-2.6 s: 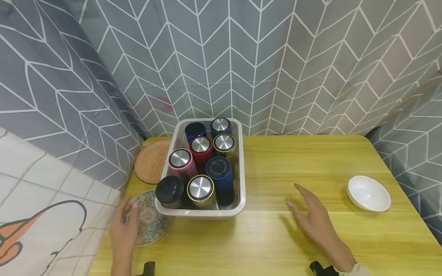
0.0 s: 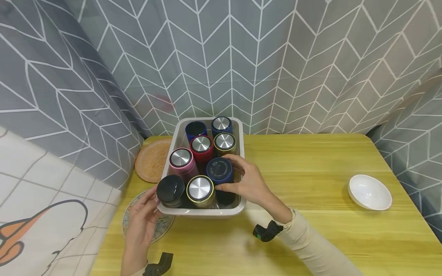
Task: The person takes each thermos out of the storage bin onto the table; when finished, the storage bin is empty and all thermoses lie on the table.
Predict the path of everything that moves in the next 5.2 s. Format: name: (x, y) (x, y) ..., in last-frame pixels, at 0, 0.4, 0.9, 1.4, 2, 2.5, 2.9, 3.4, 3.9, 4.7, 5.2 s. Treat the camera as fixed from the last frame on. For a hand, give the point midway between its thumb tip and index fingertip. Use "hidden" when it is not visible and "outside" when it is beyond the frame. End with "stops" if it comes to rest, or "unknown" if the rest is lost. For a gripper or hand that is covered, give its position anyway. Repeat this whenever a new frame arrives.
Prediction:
navy thermos with dark lid: (222, 179) (226, 175) (236, 161) (260, 154) (293, 147) (303, 145) (313, 139) (317, 139) stops
right hand: (217, 173) (223, 168) (242, 153) (273, 143) (302, 135) (312, 130) (322, 124) (328, 122) (331, 123) (321, 113) (264, 127)

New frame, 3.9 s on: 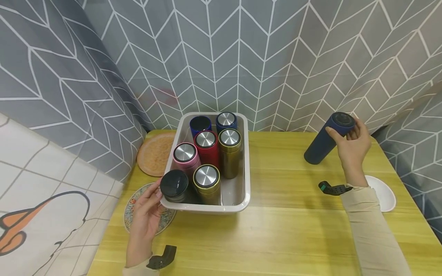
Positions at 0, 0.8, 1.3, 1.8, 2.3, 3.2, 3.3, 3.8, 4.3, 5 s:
gold thermos with steel lid: (230, 153) (230, 153) (230, 153) (230, 153) (235, 151) (234, 151) (234, 151) (235, 153) (238, 148) hidden
right hand: (339, 122) (330, 111) (271, 125) (239, 139) (230, 139) (224, 142) (225, 142) (225, 143) (231, 136) (247, 126)

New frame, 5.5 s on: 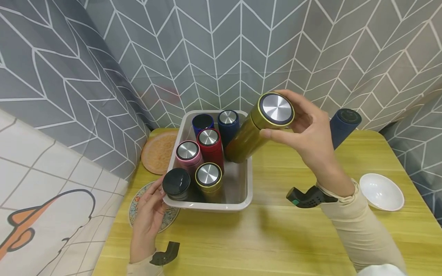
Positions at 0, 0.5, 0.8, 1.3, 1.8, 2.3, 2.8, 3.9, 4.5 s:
gold thermos with steel lid: (257, 129) (286, 123) (289, 133) (299, 138) (303, 136) stops
right hand: (269, 113) (292, 107) (293, 114) (303, 118) (307, 118) (311, 119) (314, 119) (317, 118) (296, 130)

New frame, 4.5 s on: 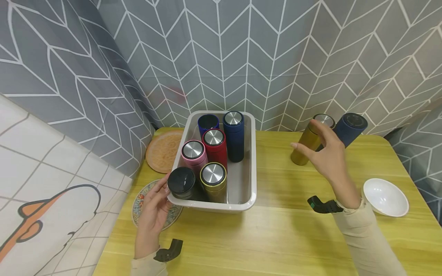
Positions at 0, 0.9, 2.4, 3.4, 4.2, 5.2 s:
right hand: (301, 133) (249, 169) (209, 178) (206, 183) (206, 188) (213, 181)

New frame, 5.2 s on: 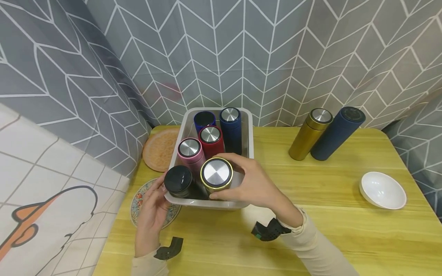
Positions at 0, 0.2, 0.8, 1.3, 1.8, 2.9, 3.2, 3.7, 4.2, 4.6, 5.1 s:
gold thermos with steel lid: (216, 178) (221, 174) (239, 155) (278, 145) (298, 146) (282, 143) (279, 140) (276, 136) (277, 135) (276, 134) (276, 131)
right hand: (209, 180) (215, 172) (240, 150) (285, 132) (296, 127) (283, 125) (279, 123) (276, 121) (278, 118) (278, 117) (278, 107)

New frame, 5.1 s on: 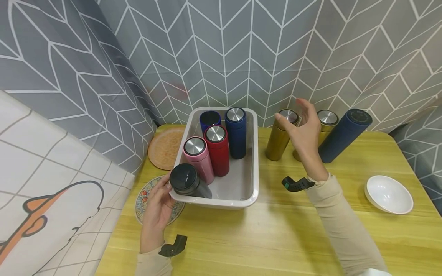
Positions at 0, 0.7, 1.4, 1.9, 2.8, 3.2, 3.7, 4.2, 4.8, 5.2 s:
navy thermos with steel lid: (237, 133) (237, 133) (237, 133) (237, 134) (237, 134) (236, 137) (239, 131) (250, 121) (280, 137) (300, 153)
right hand: (284, 108) (244, 119) (238, 115) (234, 116) (232, 120) (230, 120) (234, 113) (252, 100) (283, 113) (305, 133)

